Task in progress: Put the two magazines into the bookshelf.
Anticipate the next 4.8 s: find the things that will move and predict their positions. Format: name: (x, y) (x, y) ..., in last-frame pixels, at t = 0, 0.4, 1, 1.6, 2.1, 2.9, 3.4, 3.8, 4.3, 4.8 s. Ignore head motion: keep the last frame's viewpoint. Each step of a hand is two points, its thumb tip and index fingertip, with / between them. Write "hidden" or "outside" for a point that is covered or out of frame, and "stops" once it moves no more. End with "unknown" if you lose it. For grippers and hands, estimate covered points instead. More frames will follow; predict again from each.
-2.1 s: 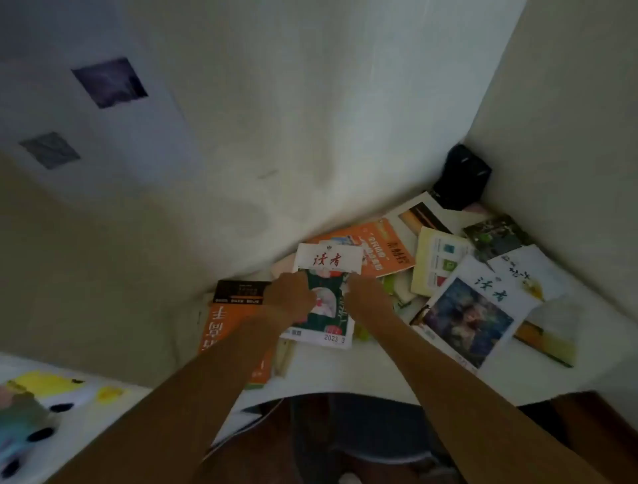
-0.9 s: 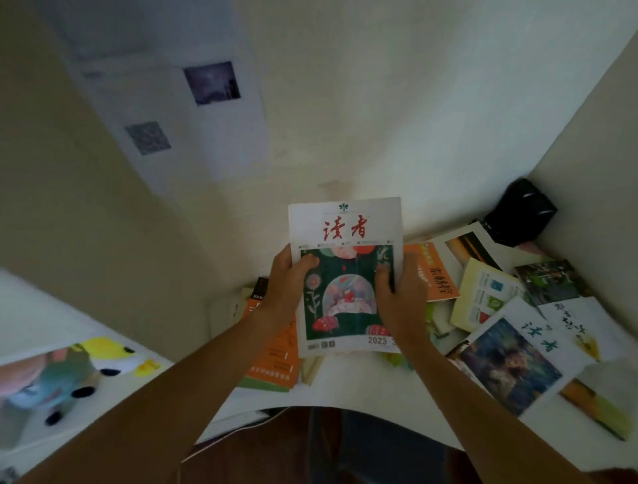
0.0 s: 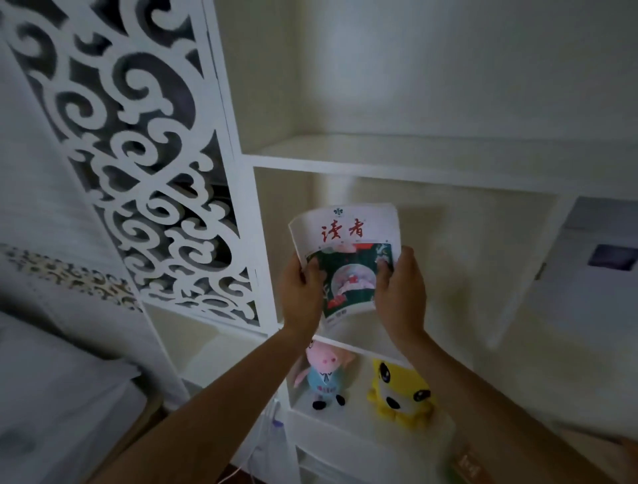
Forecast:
white magazine with dark green cover picture: (348, 262) (331, 248) (307, 244) (303, 240) (288, 228) stops
orange magazine with doctor illustration: outside outside outside outside outside outside outside outside outside (490, 419)
left hand: (314, 261)/(318, 258) (306, 248)/(310, 251) (294, 277)/(293, 281) (300, 281)/(288, 293) (552, 380)/(525, 413) outside outside outside outside (443, 361)/(444, 355)
right hand: (382, 259)/(393, 256) (306, 305)/(330, 256) (295, 301)/(309, 263) (304, 301)/(308, 285) (559, 407)/(556, 411) outside outside outside outside (580, 441)/(569, 429)

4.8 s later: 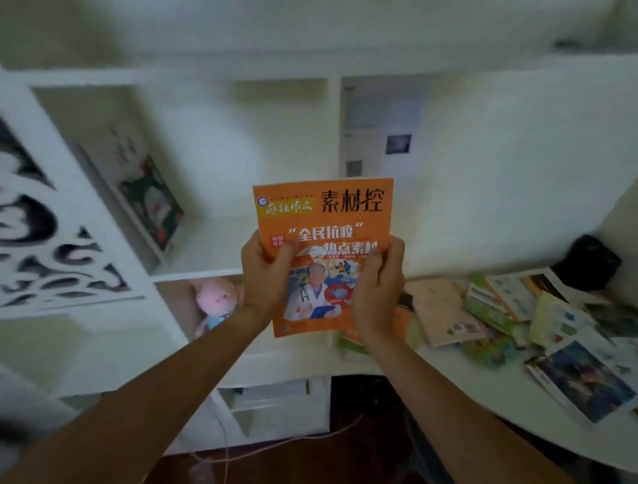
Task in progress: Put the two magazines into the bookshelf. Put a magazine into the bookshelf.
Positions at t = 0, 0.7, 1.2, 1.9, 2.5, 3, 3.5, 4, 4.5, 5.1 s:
orange magazine with doctor illustration: (324, 255) (176, 175) (154, 171) (135, 172) (192, 226) hidden hidden hidden hidden hidden
white magazine with blue sky picture: (528, 289) (528, 289) (528, 289) (528, 289) (528, 289) (528, 289) (524, 292) (525, 272) (444, 320) (415, 309)
left hand: (291, 235)/(292, 231) (150, 171)/(151, 176) (157, 199)/(151, 214) (144, 212)/(134, 228) (408, 236)/(398, 258) (479, 277)/(473, 282) (478, 289)/(479, 291) (490, 262)/(499, 284) (443, 313)/(435, 315) (414, 305)/(409, 305)
right hand: (379, 250)/(373, 246) (196, 226)/(222, 191) (161, 254)/(175, 223) (149, 257)/(159, 227) (413, 263)/(411, 268) (518, 289)/(517, 294) (505, 305)/(516, 300) (527, 272)/(530, 270) (471, 348)/(470, 358) (439, 299)/(437, 300)

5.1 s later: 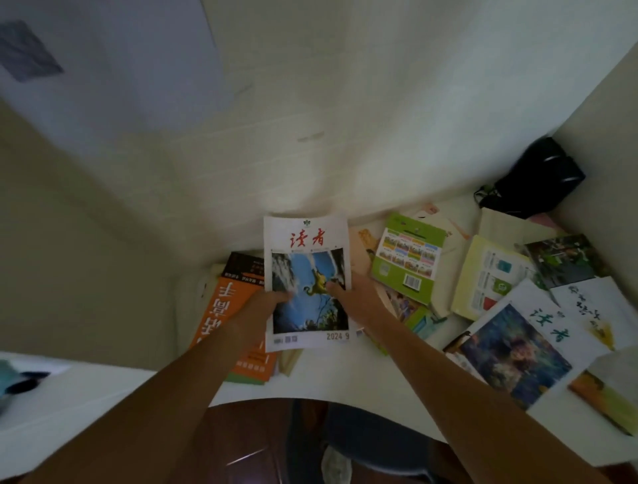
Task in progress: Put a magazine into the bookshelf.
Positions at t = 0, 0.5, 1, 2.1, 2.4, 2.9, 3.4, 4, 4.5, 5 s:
white magazine with blue sky picture: (308, 282) (306, 287) (289, 297) (297, 296) (302, 293) (294, 293) (298, 292) (355, 273) (342, 268) (286, 268)
small green children's idiom book: (402, 311) (402, 311) (402, 311) (402, 311) (394, 315) (397, 292) (423, 265) (422, 250) (451, 251) (451, 259)
left hand: (292, 294)/(286, 294) (264, 299)/(268, 303) (252, 315)/(255, 310) (278, 288)/(269, 275) (282, 283)/(279, 273) (272, 283)/(272, 271) (282, 280)/(280, 274) (334, 264)/(336, 250) (320, 260)/(322, 250) (260, 265)/(266, 250)
right hand: (327, 281)/(328, 278) (324, 283)/(328, 282) (307, 287)/(313, 286) (403, 302)/(415, 305) (381, 327)/(415, 302) (417, 285)/(418, 281) (428, 280)/(431, 286) (407, 263)/(446, 276) (454, 261)/(487, 255) (321, 236)/(326, 229)

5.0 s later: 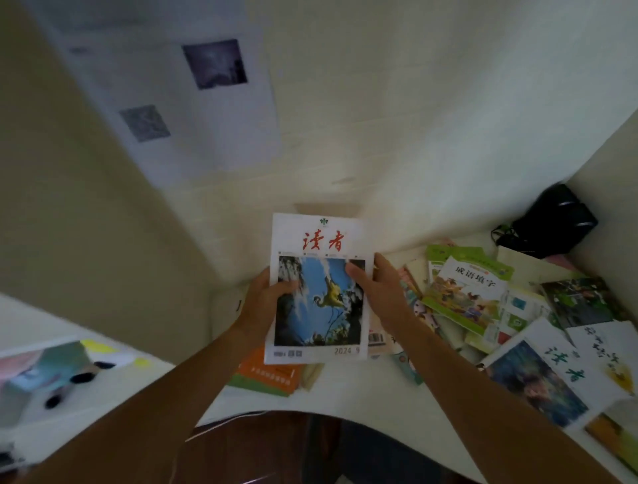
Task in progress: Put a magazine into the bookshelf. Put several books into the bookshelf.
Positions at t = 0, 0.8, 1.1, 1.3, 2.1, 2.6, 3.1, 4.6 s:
white magazine with blue sky picture: (319, 290) hidden hidden hidden outside outside hidden hidden
white magazine with girl portrait: (548, 381) (548, 381) hidden hidden hidden hidden hidden (540, 400)
left hand: (294, 286)/(300, 274) outside outside outside outside outside outside (537, 390)/(518, 382)
right hand: (348, 265)/(352, 259) outside outside outside outside outside outside (565, 358)/(563, 355)

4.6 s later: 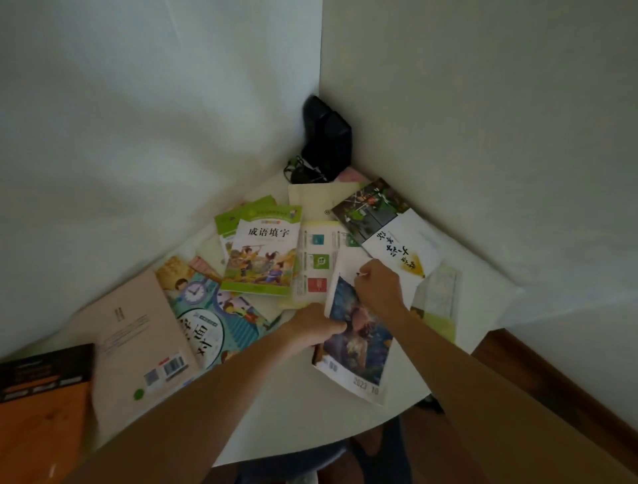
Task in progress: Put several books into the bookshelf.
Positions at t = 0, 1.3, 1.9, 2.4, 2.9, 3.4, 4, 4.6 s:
white magazine with girl portrait: (359, 324) (197, 261) (111, 294) (163, 274) (273, 328) (260, 311) (84, 326) (29, 332)
pale yellow book: (318, 261) (329, 239) (300, 314) (272, 327) (272, 327) (325, 289) (178, 276) (95, 231)
left hand: (345, 324)/(335, 321) (179, 282)/(169, 271) (102, 316)/(106, 298) (156, 283)/(161, 273) (247, 312)/(234, 281) (229, 302)/(226, 297) (102, 331)/(72, 318) (70, 333)/(52, 322)
right hand: (363, 276)/(363, 272) (309, 242)/(301, 228) (245, 313)/(228, 304) (234, 259)/(255, 247) (312, 322)/(321, 328) (298, 300)/(322, 312) (176, 305)/(203, 273) (136, 308)/(153, 272)

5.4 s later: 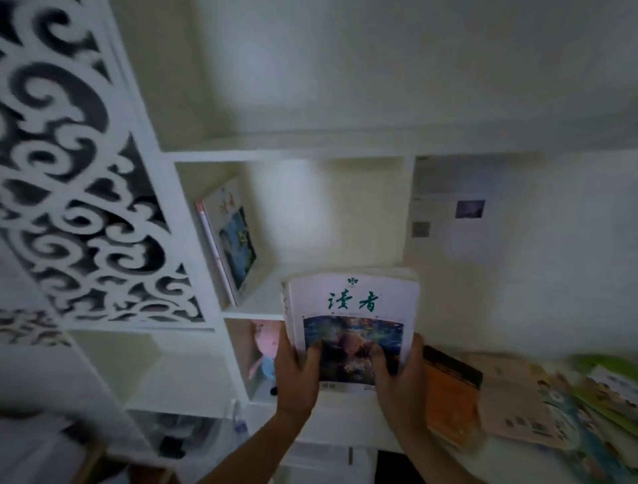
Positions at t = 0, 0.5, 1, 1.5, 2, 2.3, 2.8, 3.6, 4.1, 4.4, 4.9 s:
white magazine with girl portrait: (352, 332) (263, 248) (250, 237) (240, 232) (238, 230) (242, 244) (238, 253) (239, 258) (232, 253) (253, 254) (248, 256)
pale yellow book: (404, 273) (205, 242) (214, 234) (213, 234) (211, 234) (215, 236) (214, 257) (196, 272) (163, 279) (179, 264) (215, 238)
left hand: (315, 338)/(300, 314) (238, 267)/(226, 265) (232, 267)/(226, 262) (233, 265)/(231, 274) (233, 261)/(229, 274) (233, 262)/(230, 274) (218, 263)/(217, 261) (188, 288)/(182, 277) (154, 298)/(151, 285) (173, 283)/(168, 269) (214, 258)/(214, 257)
right hand: (375, 346)/(390, 344) (285, 246)/(296, 239) (262, 237)/(279, 224) (237, 294)/(243, 246) (226, 286)/(233, 224) (229, 229)/(206, 189) (217, 233)/(199, 188) (221, 213)/(203, 197) (189, 231)/(208, 195) (245, 217)/(258, 192) (219, 218)/(224, 196)

